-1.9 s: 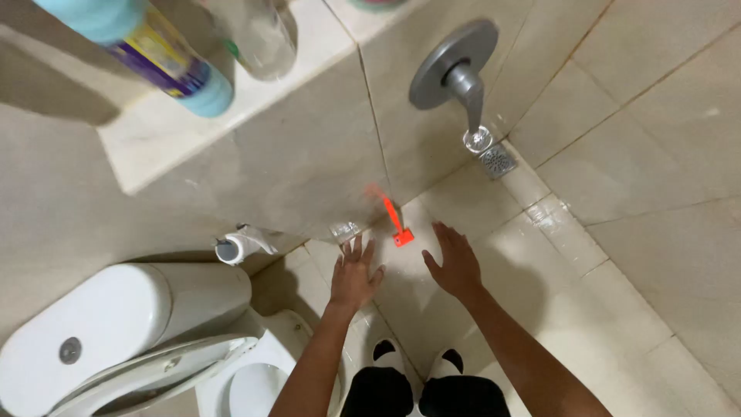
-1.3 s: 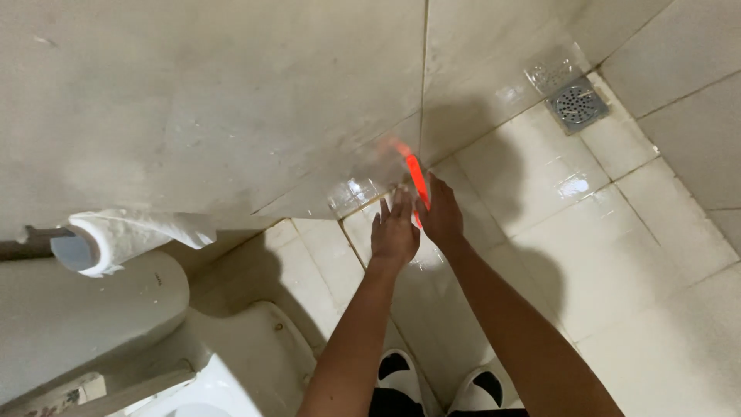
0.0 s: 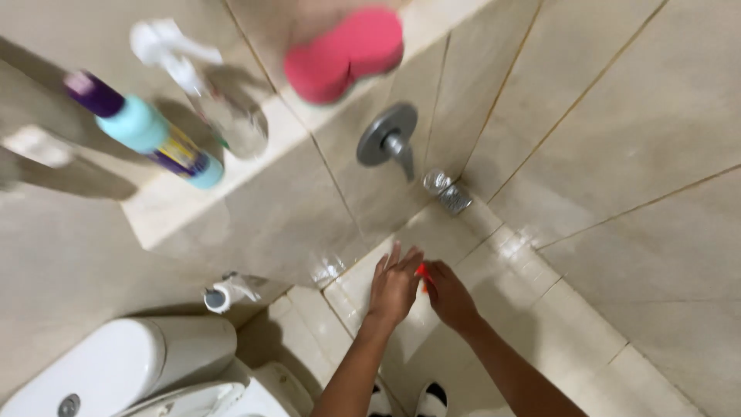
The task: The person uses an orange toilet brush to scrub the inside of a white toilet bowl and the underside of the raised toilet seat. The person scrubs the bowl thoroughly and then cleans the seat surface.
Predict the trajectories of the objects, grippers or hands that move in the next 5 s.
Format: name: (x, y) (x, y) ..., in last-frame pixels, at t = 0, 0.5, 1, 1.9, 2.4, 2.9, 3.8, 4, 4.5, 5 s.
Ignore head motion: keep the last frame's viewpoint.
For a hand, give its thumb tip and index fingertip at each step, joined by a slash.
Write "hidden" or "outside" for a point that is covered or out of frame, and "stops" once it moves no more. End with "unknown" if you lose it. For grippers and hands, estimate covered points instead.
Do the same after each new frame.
orange toilet brush: (423, 273) (473, 372) outside outside outside hidden hidden hidden hidden hidden
left hand: (418, 277)/(421, 254) (460, 379)/(460, 355) outside outside outside outside outside outside outside outside
right hand: (428, 282)/(420, 266) (487, 368)/(496, 346) outside/(498, 404) outside outside unknown

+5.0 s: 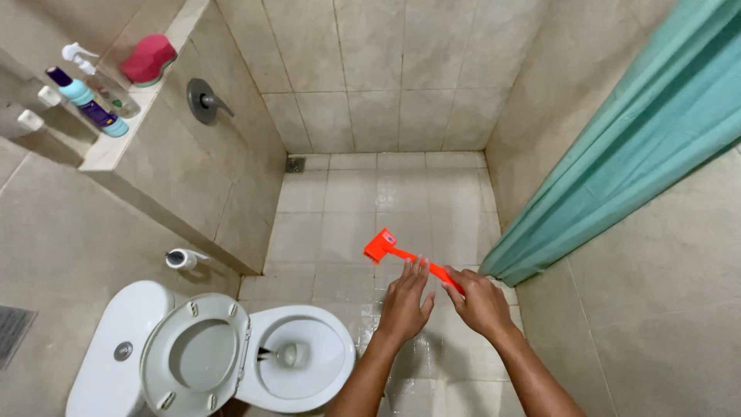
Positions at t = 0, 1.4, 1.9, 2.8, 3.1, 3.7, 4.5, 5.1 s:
orange toilet brush: (411, 257) (353, 314) (355, 321) (335, 355) (333, 349) (329, 357) (335, 359) (304, 346)
left hand: (431, 295)/(425, 261) (376, 351)/(367, 315) (382, 352)/(367, 320) (347, 376)/(342, 356) (345, 369)/(340, 349) (344, 374)/(340, 354) (347, 382)/(345, 360) (322, 364)/(313, 344)
right hand: (446, 285)/(445, 268) (389, 343)/(380, 325) (388, 338)/(381, 324) (360, 371)/(349, 358) (361, 364)/(345, 351) (351, 369)/(345, 356) (353, 375)/(359, 370) (322, 357)/(328, 350)

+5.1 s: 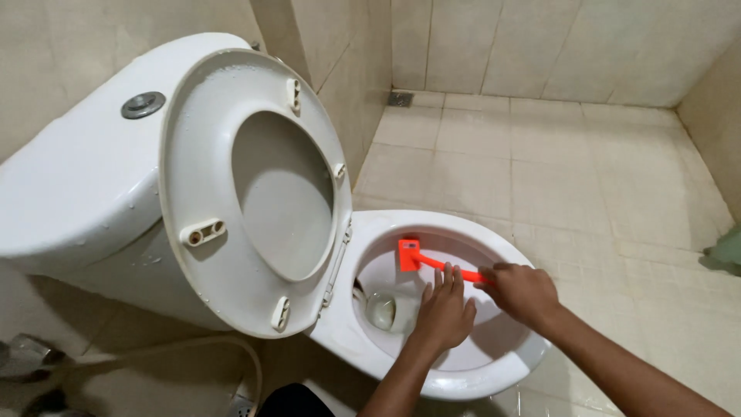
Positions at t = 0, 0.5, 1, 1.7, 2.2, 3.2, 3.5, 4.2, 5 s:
orange toilet brush: (439, 265) (492, 266) (473, 262) (481, 277) (479, 271) (488, 280) (511, 291) (487, 284) (489, 287)
left hand: (472, 302)/(454, 268) (524, 308)/(510, 271) (504, 299)/(490, 266) (502, 315)/(492, 277) (501, 312)/(492, 272) (511, 317)/(502, 277) (540, 330)/(528, 287) (512, 320)/(501, 282) (509, 322)/(502, 285)
right hand: (479, 286)/(487, 278) (537, 291)/(545, 283) (517, 287)/(527, 283) (518, 300)/(531, 301) (517, 294)/(530, 296) (530, 302)/(537, 291) (561, 309)/(567, 305) (529, 308)/(537, 306) (533, 314)/(534, 305)

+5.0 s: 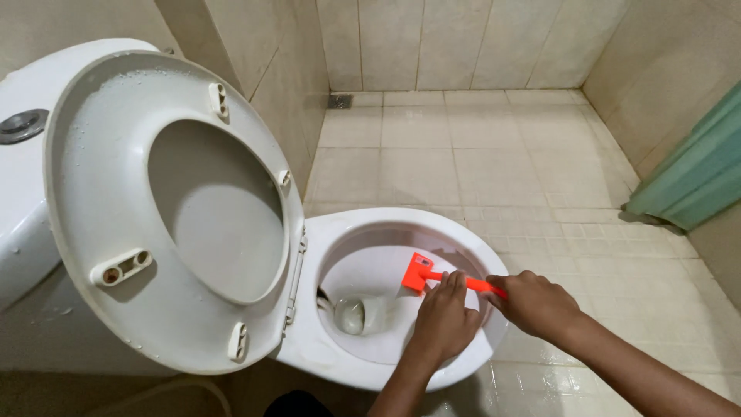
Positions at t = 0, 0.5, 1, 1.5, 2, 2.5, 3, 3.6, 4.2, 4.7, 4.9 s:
orange toilet brush: (445, 278) (479, 296) (480, 299) (477, 300) (481, 306) (481, 310) (485, 310) (477, 293) (479, 302) (466, 285) (472, 282)
left hand: (468, 310)/(457, 275) (506, 338)/(496, 293) (505, 343)/(495, 298) (510, 349)/(496, 302) (509, 353)/(499, 306) (507, 356)/(495, 308) (510, 355)/(498, 306) (499, 332)/(487, 292) (503, 343)/(491, 300) (501, 315)/(477, 284) (504, 320)/(485, 279)
right hand: (488, 298)/(488, 289) (526, 324)/(533, 319) (527, 332)/(532, 319) (525, 339)/(541, 334) (529, 343)/(544, 335) (536, 347)/(528, 322) (542, 344)/(528, 323) (526, 327)/(514, 305) (532, 342)/(522, 315) (518, 315)/(506, 295) (528, 310)/(514, 285)

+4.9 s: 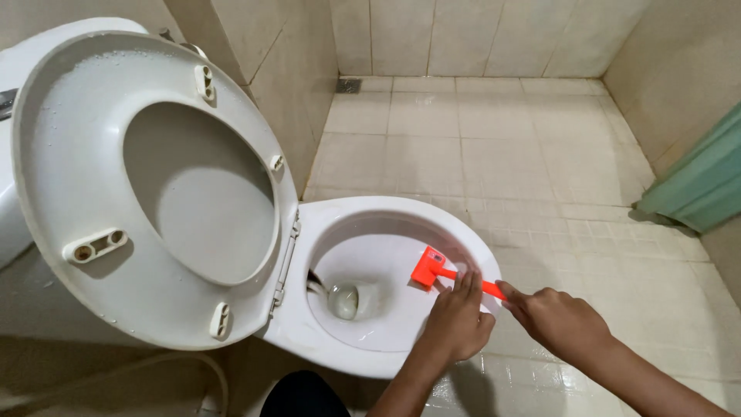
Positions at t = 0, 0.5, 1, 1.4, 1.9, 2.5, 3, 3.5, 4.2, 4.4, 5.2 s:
orange toilet brush: (456, 276) (441, 256) (461, 279) (432, 304) (446, 301) (448, 312) (416, 306) (413, 298) (419, 304) (420, 296) (433, 301)
left hand: (485, 316)/(471, 274) (470, 283)/(454, 258) (502, 285)/(470, 262) (469, 297)/(446, 292) (482, 299)/(459, 294) (498, 305)/(467, 308) (461, 294)/(435, 299) (449, 293)/(420, 281) (456, 291)/(431, 290) (458, 287)/(437, 290) (473, 296)/(439, 280)
right hand: (510, 308)/(499, 282) (487, 274)/(478, 265) (511, 271)/(499, 267) (484, 290)/(478, 288) (496, 289)/(483, 286) (501, 295)/(485, 291) (462, 292)/(457, 293) (456, 287)/(448, 291) (459, 289)/(452, 286) (463, 286)/(459, 280) (474, 285)/(465, 280)

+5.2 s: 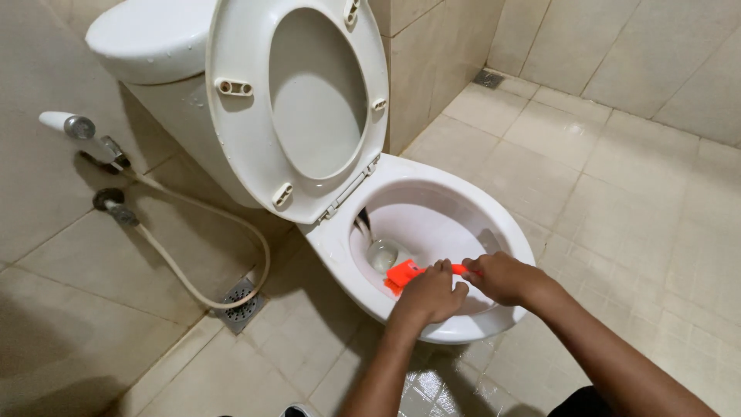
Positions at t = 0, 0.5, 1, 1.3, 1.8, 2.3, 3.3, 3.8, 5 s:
orange toilet brush: (425, 272) (421, 261) (420, 257) (421, 258) (444, 256) (454, 255) (443, 238) (441, 234) (434, 211)
left hand: (461, 285)/(442, 261) (450, 277)/(435, 249) (441, 272)/(429, 251) (440, 276)/(430, 252) (465, 289)/(450, 248) (479, 301)/(456, 253) (458, 279)/(446, 242) (455, 274)/(444, 238) (446, 252)/(438, 219)
right hand: (467, 275)/(464, 271) (453, 263)/(462, 266) (454, 267)/(456, 267) (450, 266)/(458, 268) (475, 268)/(480, 263) (486, 276)/(481, 260) (472, 262)/(468, 249) (471, 257)/(467, 242) (475, 244)/(460, 219)

